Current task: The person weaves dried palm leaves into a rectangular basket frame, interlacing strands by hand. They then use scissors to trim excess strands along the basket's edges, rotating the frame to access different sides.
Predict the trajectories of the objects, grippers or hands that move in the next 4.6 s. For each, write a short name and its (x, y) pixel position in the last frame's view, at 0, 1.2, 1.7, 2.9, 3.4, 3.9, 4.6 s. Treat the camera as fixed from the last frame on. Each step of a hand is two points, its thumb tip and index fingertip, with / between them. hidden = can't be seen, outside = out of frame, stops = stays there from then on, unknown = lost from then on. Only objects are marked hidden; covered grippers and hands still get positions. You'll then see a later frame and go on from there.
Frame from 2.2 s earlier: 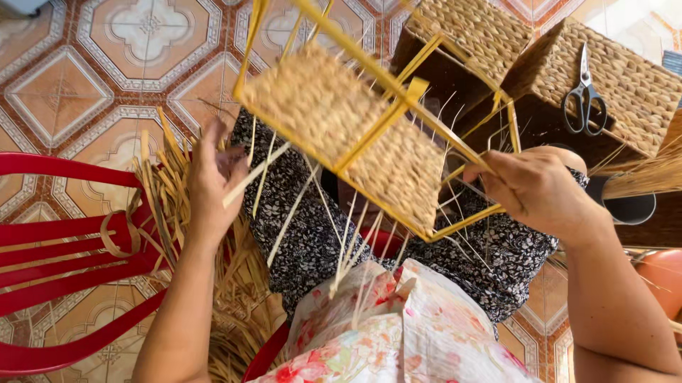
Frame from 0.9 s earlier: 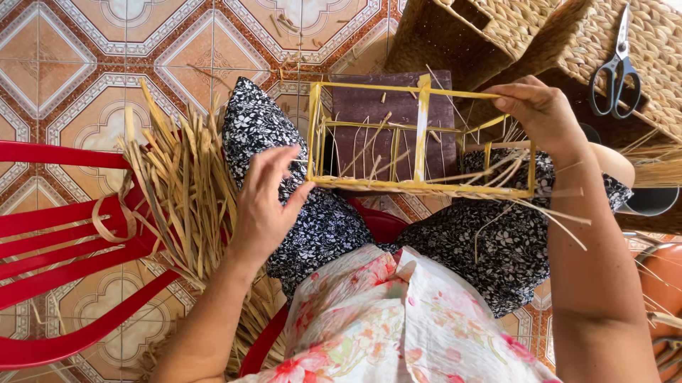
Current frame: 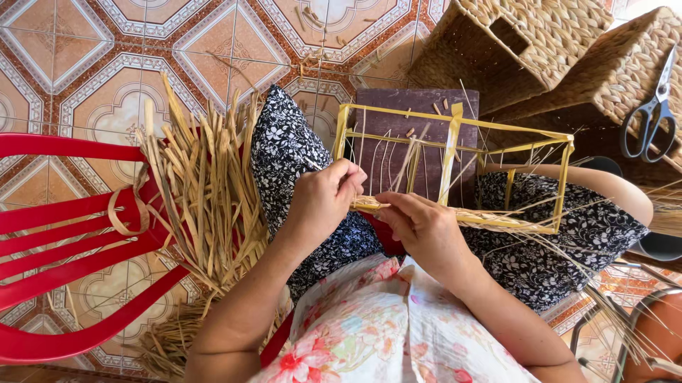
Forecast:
left hand: (363, 175)/(359, 178) (358, 203)/(355, 186) (361, 189)/(354, 169) (376, 217)/(383, 208) (377, 222)/(381, 212) (374, 223)/(379, 217) (377, 214)/(385, 199)
right hand: (382, 215)/(379, 195) (364, 190)/(368, 184) (377, 175)/(376, 157) (382, 228)/(391, 221) (375, 222)/(380, 212) (376, 234)/(380, 225) (384, 201)/(375, 206)

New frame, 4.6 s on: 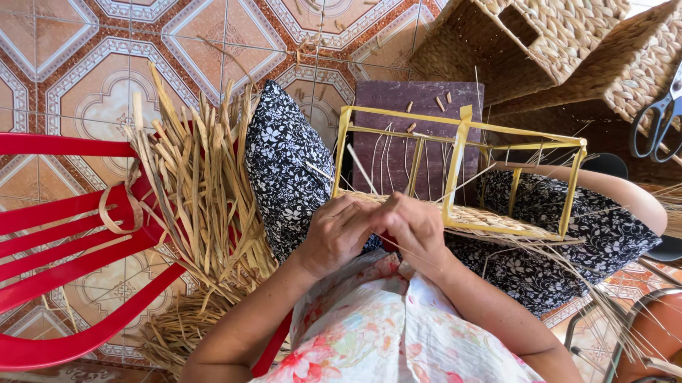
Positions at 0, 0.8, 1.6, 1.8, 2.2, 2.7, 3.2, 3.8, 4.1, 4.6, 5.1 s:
left hand: (379, 218)/(388, 204) (384, 201)/(369, 153) (395, 223)/(397, 215) (389, 227)/(398, 213) (400, 217)/(392, 208) (397, 199)/(387, 196) (407, 199)/(398, 186) (411, 219)/(410, 210) (406, 222)/(411, 219) (410, 224)/(410, 222) (419, 207)/(406, 201)
right hand: (387, 207)/(377, 211) (399, 194)/(416, 181) (398, 228)/(404, 222) (393, 236)/(398, 229) (403, 186)/(411, 158) (401, 164)/(419, 121) (430, 202)/(436, 184) (436, 187)/(435, 186) (438, 215)/(437, 216) (439, 223)/(435, 220) (429, 173)/(447, 148)

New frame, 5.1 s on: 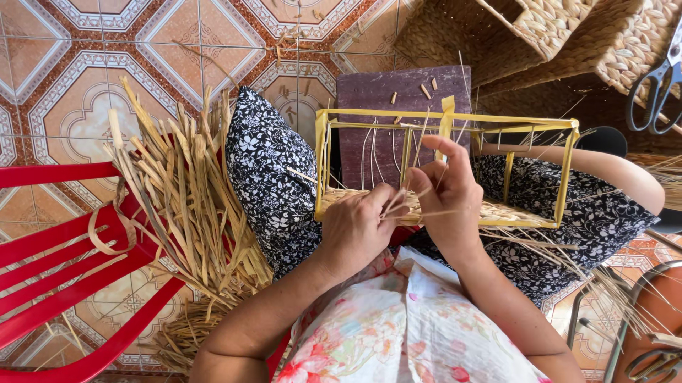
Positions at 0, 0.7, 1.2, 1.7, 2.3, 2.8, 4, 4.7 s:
left hand: (407, 208)/(393, 203) (414, 209)/(409, 193) (406, 177)/(413, 184) (410, 200)/(410, 197) (410, 228)/(404, 212) (421, 247)/(408, 237) (413, 235)/(405, 225) (409, 216)/(405, 209)
right hand: (414, 172)/(430, 144) (411, 154)/(453, 96) (445, 186)/(447, 164) (407, 238)/(387, 221) (418, 231)/(421, 222) (412, 316)/(409, 316) (435, 232)/(439, 224) (446, 227)/(463, 224)

